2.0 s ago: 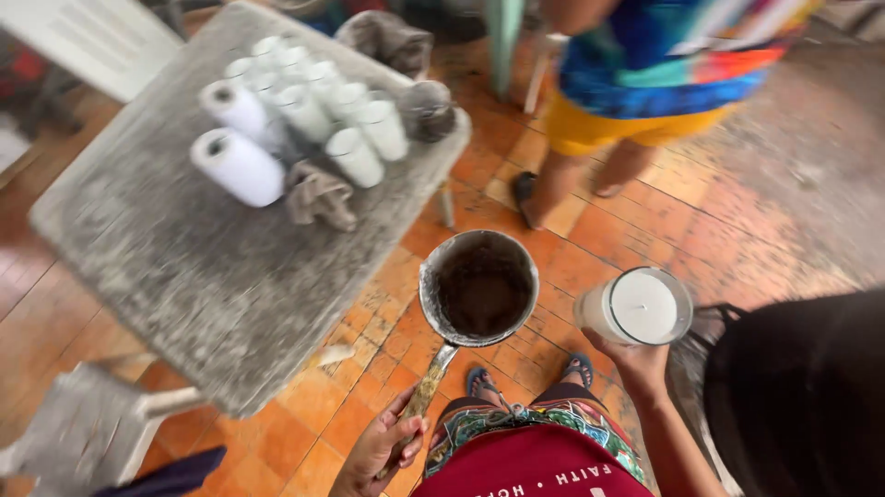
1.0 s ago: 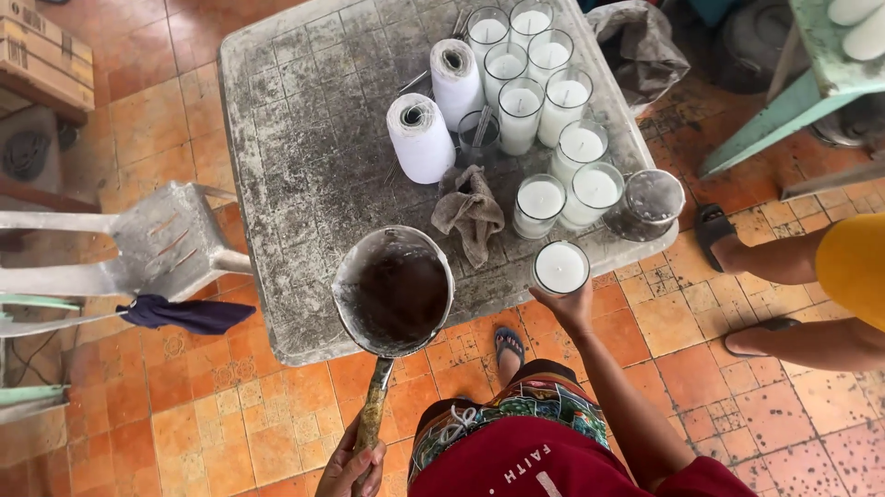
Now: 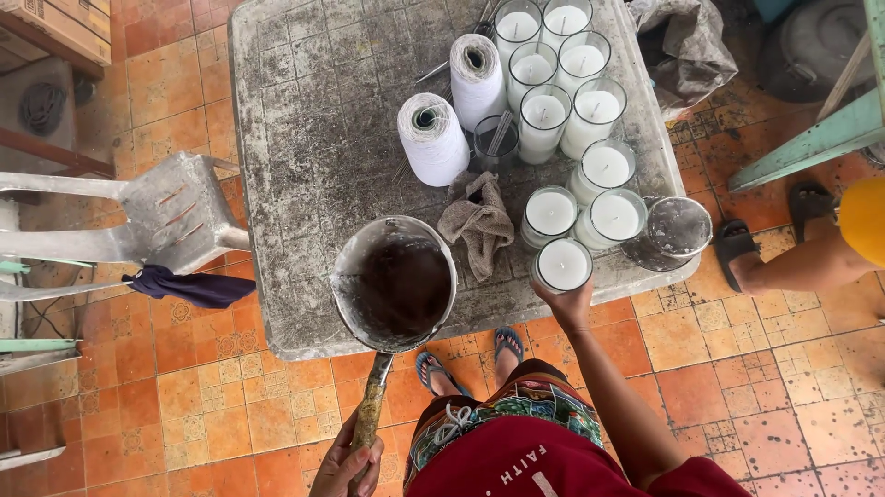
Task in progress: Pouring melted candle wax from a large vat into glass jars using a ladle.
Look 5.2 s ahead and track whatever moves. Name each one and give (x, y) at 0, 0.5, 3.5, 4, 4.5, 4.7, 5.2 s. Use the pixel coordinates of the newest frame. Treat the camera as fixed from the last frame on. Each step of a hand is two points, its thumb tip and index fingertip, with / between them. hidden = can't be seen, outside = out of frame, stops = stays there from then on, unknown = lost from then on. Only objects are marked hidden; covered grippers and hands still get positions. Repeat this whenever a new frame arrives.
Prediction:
metal ladle with wooden handle: (394, 283) (392, 279) hidden hidden hidden outside outside
glass jar with white candle: (563, 266) (554, 243) (546, 227) stops
glass jar with white candle: (592, 117) (592, 117) (734, 99) (758, 493) outside outside outside
right hand: (535, 282)/(578, 253) (526, 261)/(571, 235) (708, 109)/(765, 67) (702, 463)/outside outside outside outside

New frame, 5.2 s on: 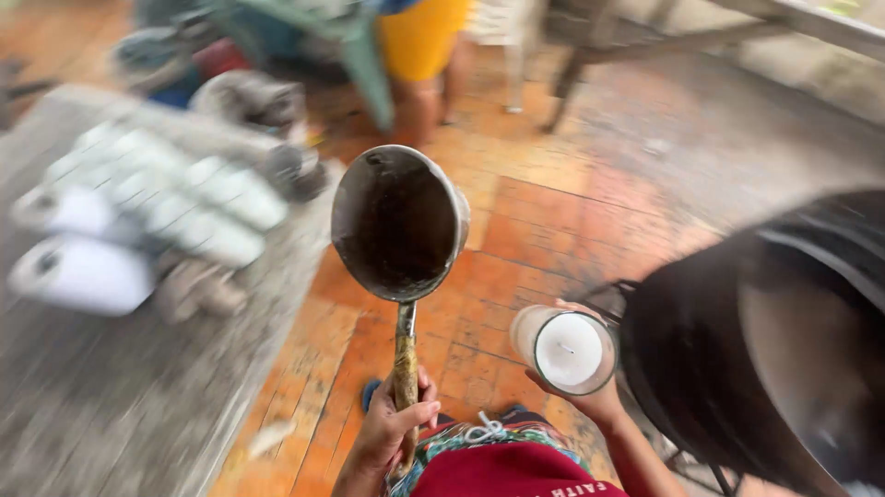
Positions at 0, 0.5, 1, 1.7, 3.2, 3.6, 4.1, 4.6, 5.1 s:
metal ladle with wooden handle: (400, 224) outside (4, 434) (13, 400) (16, 388) (155, 280) (681, 326) outside (853, 362)
glass jar with white candle: (563, 348) (226, 351) (136, 344) (160, 339) (187, 339) (342, 362) outside outside outside
left hand: (436, 404)/(424, 389) outside outside outside outside/(84, 496) (195, 433)/(184, 420) (577, 444)/(576, 423) (834, 360)/(835, 350) (793, 357)/(799, 356)
right hand: (525, 375)/(562, 310) (225, 382)/(227, 325) (150, 370)/(127, 310) (177, 359)/(168, 337) (180, 367)/(196, 311) (329, 394)/(347, 354) outside outside outside

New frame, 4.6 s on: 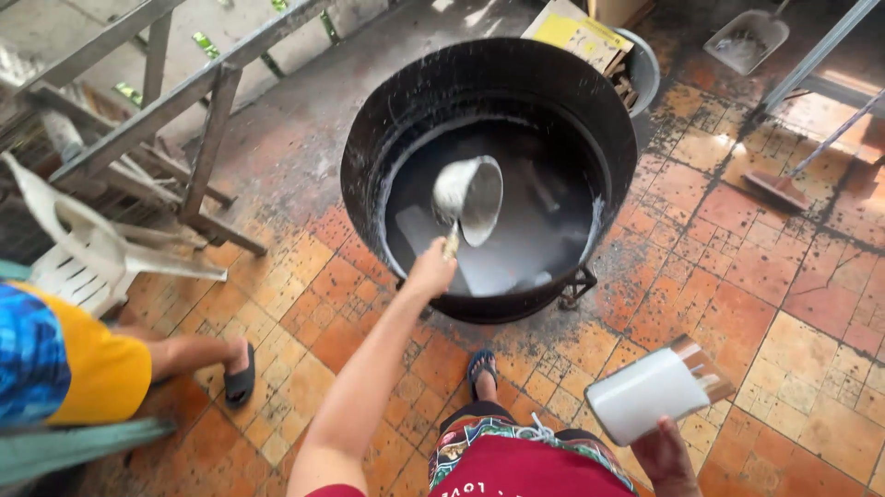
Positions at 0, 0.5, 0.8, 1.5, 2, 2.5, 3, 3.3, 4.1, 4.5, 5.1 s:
metal ladle with wooden handle: (467, 199) (489, 198) (489, 199) (482, 129) (461, 77) (472, 70) (481, 67) (486, 67) (499, 67) (505, 63) (531, 59)
glass jar with white candle: (654, 392) (615, 324) (621, 278) (581, 189) (545, 177) (535, 173) (536, 173) (538, 176) (543, 177) (543, 175) (551, 175)
left hand: (447, 261)/(448, 244) (468, 242)/(475, 229) (471, 245)/(477, 231) (429, 239)/(425, 211) (411, 252)/(396, 211) (421, 265)/(405, 217) (426, 269)/(409, 219) (427, 272)/(411, 222) (433, 274)/(416, 223) (438, 273)/(418, 223) (447, 277)/(430, 226)
right hand: (662, 415)/(646, 377) (596, 350)/(611, 317) (594, 301)/(621, 263) (550, 217)/(579, 176) (521, 209)/(561, 160) (508, 207)/(541, 156) (507, 207)/(542, 154) (509, 210)/(544, 157) (513, 211)/(548, 156) (513, 211)/(543, 159) (519, 205)/(559, 147)

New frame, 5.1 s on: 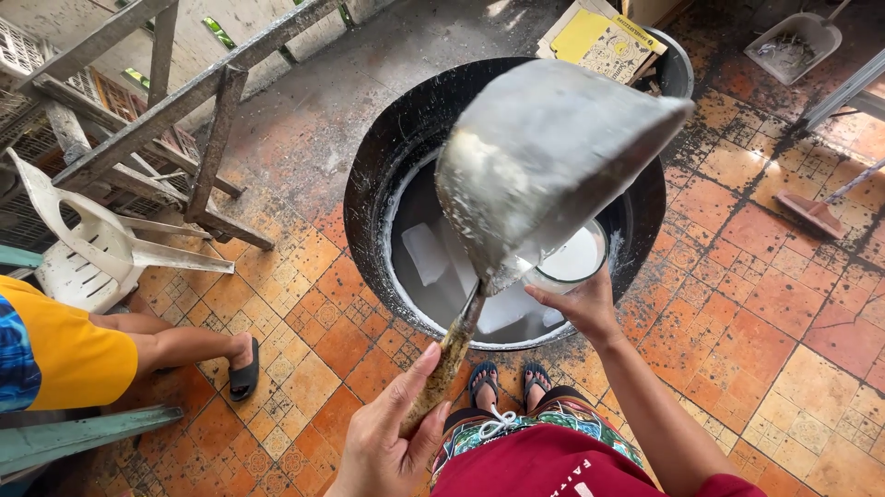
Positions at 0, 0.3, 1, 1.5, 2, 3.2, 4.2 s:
metal ladle with wooden handle: (553, 163) (510, 162) (455, 274) (463, 270) (453, 272) outside outside
glass jar with white candle: (568, 257) (577, 266) (577, 294) (580, 287) (563, 281) outside outside
left hand: (444, 407)/(426, 353) (426, 395)/(419, 330) (445, 380)/(431, 350) (457, 386)/(443, 350) (465, 391)/(442, 359) outside outside
right hand: (530, 288)/(579, 223) (534, 294)/(578, 231) (547, 324)/(575, 279) (554, 316)/(581, 268) (544, 313)/(569, 253) outside outside

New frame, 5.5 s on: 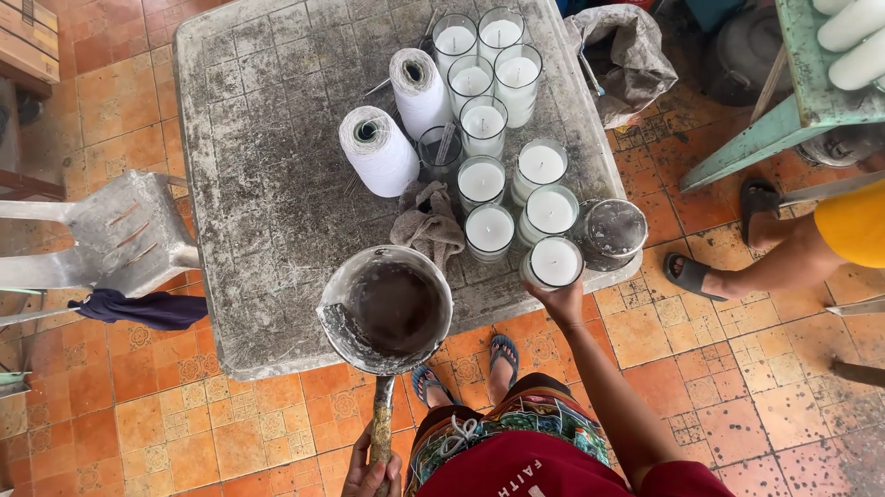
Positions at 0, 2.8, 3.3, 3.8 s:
metal ladle with wooden handle: (386, 309) hidden (294, 301) (288, 304)
glass jar with white candle: (553, 265) (549, 227) stops
glass jar with white candle: (483, 128) (480, 113) (407, 217) (387, 287)
right hand: (526, 284)/(567, 251) (459, 130)/(486, 53) (387, 256)/(396, 158) (360, 318)/(372, 246)

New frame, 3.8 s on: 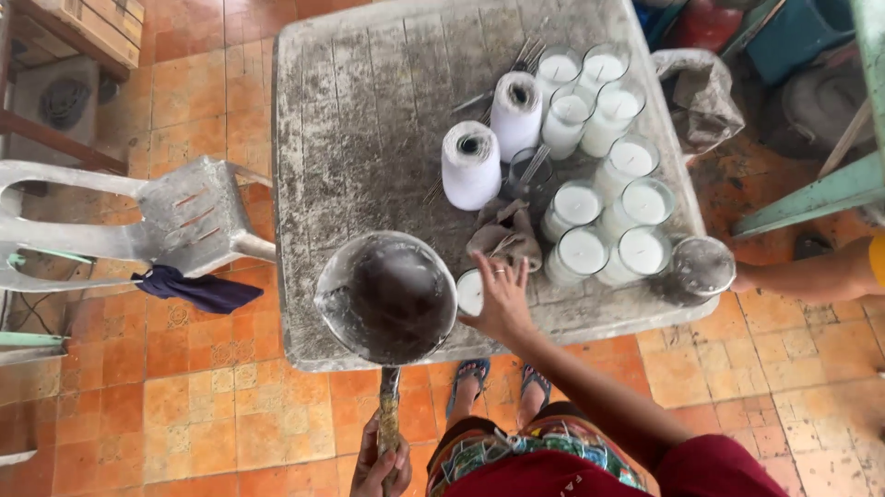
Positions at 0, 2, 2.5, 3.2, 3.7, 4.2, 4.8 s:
metal ladle with wooden handle: (386, 298) (508, 277) (498, 295) outside outside outside outside
glass jar with white candle: (473, 293) outside outside outside outside outside outside
left hand: (394, 449)/(383, 414) (464, 336)/(462, 359) (395, 382)/(383, 405) outside outside outside outside
right hand: (453, 320)/(476, 251) outside outside outside outside outside outside

